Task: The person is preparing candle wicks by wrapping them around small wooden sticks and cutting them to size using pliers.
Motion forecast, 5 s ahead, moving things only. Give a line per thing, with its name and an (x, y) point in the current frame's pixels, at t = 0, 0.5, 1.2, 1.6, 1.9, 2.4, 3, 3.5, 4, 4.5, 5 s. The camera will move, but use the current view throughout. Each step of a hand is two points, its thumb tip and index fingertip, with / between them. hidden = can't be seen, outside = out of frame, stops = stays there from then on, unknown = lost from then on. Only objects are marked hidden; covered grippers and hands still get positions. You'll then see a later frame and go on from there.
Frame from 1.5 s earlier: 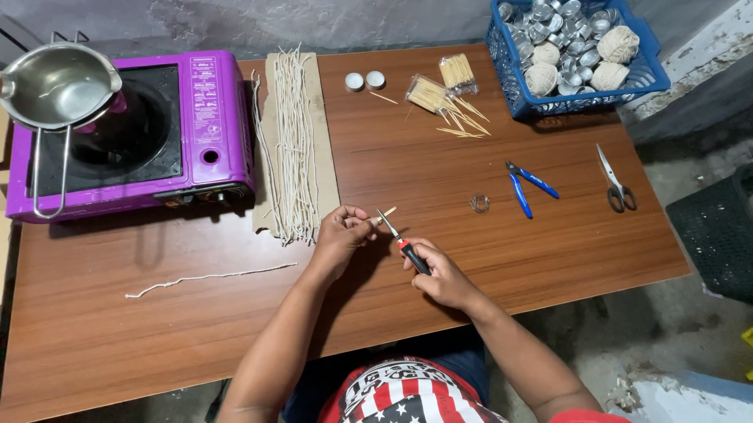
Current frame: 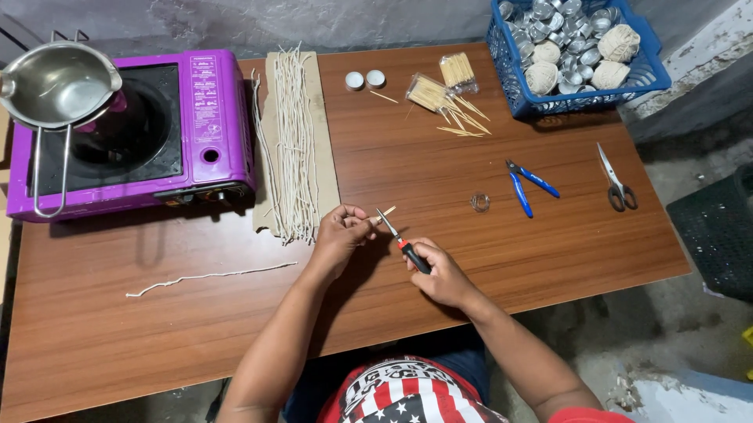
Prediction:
red and black needle-nose pliers: (402, 243) (403, 242) (401, 242) (401, 242) (402, 243) (402, 242) (403, 241) (479, 196) (571, 178) (570, 182) (567, 183)
small wooden stick: (384, 214) (384, 214) (382, 212) (382, 212) (383, 213) (383, 213) (384, 213) (375, 205) (379, 210) (380, 215) (381, 232)
right hand: (415, 276)/(412, 270) (416, 275)/(412, 268) (412, 280)/(409, 269) (413, 279)/(410, 271) (415, 278)/(412, 271) (414, 280)/(412, 269) (411, 278)/(416, 272) (476, 214)/(481, 217) (559, 187)/(576, 183) (570, 193)/(571, 191) (389, 230)/(385, 222)

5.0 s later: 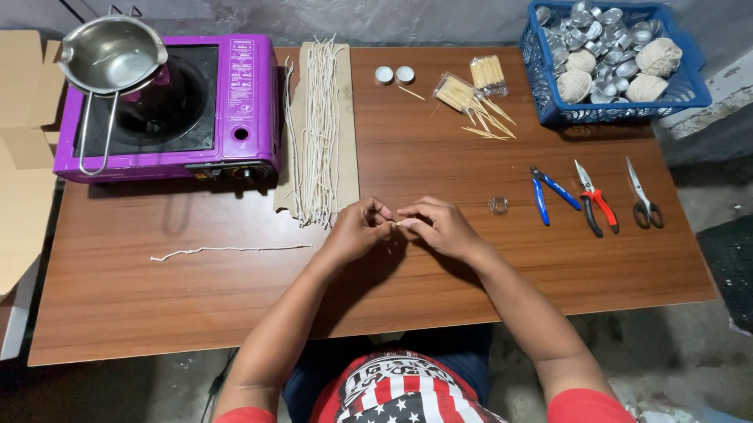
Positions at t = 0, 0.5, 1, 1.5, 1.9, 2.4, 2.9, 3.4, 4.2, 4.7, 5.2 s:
small wooden stick: (397, 223) (403, 216) (410, 216) (402, 216) (401, 220) stops
left hand: (392, 228)/(389, 218) (369, 234)/(372, 232) (377, 227)/(375, 224) (385, 214)/(389, 210) (391, 221)/(390, 209) (391, 221)/(387, 208) (392, 224)/(387, 212) stops
right hand: (405, 222)/(401, 213) (410, 217)/(406, 214) (415, 216)/(409, 214) (410, 220)/(408, 222) (410, 222)/(408, 225) (410, 223)/(407, 225) (409, 225)/(407, 228) (409, 227)/(407, 228) (407, 230)/(405, 230) (412, 225)/(411, 229) (411, 225)/(413, 228)

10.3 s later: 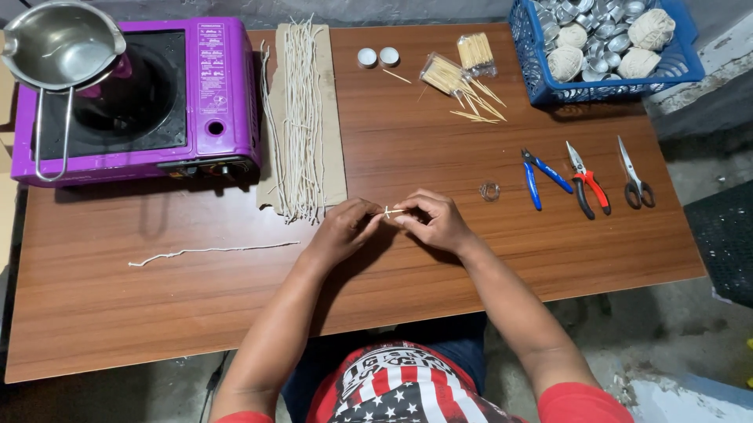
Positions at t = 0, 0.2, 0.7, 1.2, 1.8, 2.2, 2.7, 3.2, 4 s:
small wooden stick: (389, 211) (391, 215) (390, 215) (391, 214) (392, 211) (390, 213) (387, 197) (383, 188) (372, 182)
short white wick piece: (387, 213) (388, 215) (388, 215) (389, 215) (396, 211) (392, 213) (383, 198) (380, 190) (368, 183)
left hand: (382, 217)/(381, 213) (384, 219)/(384, 214) (385, 221)/(383, 216) (385, 219)/(385, 215) (378, 216)/(380, 211) (379, 217)/(384, 211) (369, 203)/(372, 193) (366, 198)/(366, 188) (352, 191)/(356, 185)
right hand: (398, 218)/(397, 208) (392, 220)/(391, 211) (395, 216)/(394, 212) (397, 216)/(395, 213) (404, 213)/(400, 209) (398, 216)/(395, 212) (499, 120)/(498, 121) (548, 46)/(549, 41) (500, 46)/(497, 38)

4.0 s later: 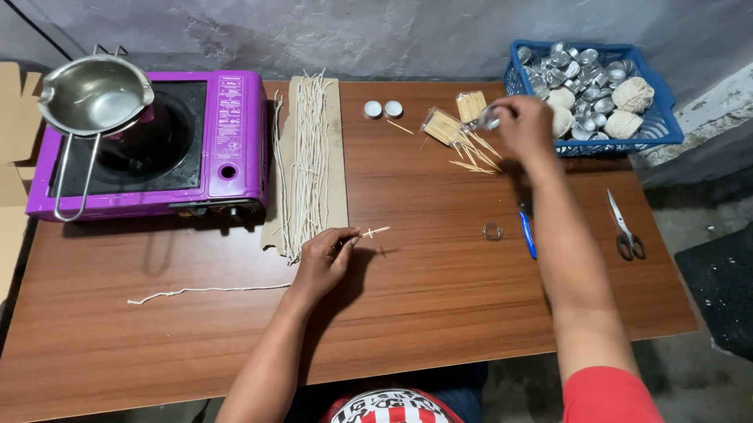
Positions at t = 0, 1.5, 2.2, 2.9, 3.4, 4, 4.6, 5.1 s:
small wooden stick: (374, 231) (364, 228) (368, 175) stops
short white wick piece: (371, 233) (362, 229) (364, 176) stops
empty aluminum tealight cup: (489, 118) (364, 176) stops
left hand: (355, 240)/(359, 234) (345, 230)/(345, 218) (368, 259)/(368, 250) (370, 264)/(369, 257) (370, 264)/(369, 257) (371, 267)/(371, 263) (367, 266)/(368, 261) (273, 292)/(276, 277)
right hand: (496, 115)/(493, 108) (380, 224)/(373, 219) (386, 177)/(382, 172) (380, 175)/(375, 169) (385, 177)/(380, 165) (407, 229)/(405, 222) (479, 239)/(478, 235) (627, 243)/(625, 232)

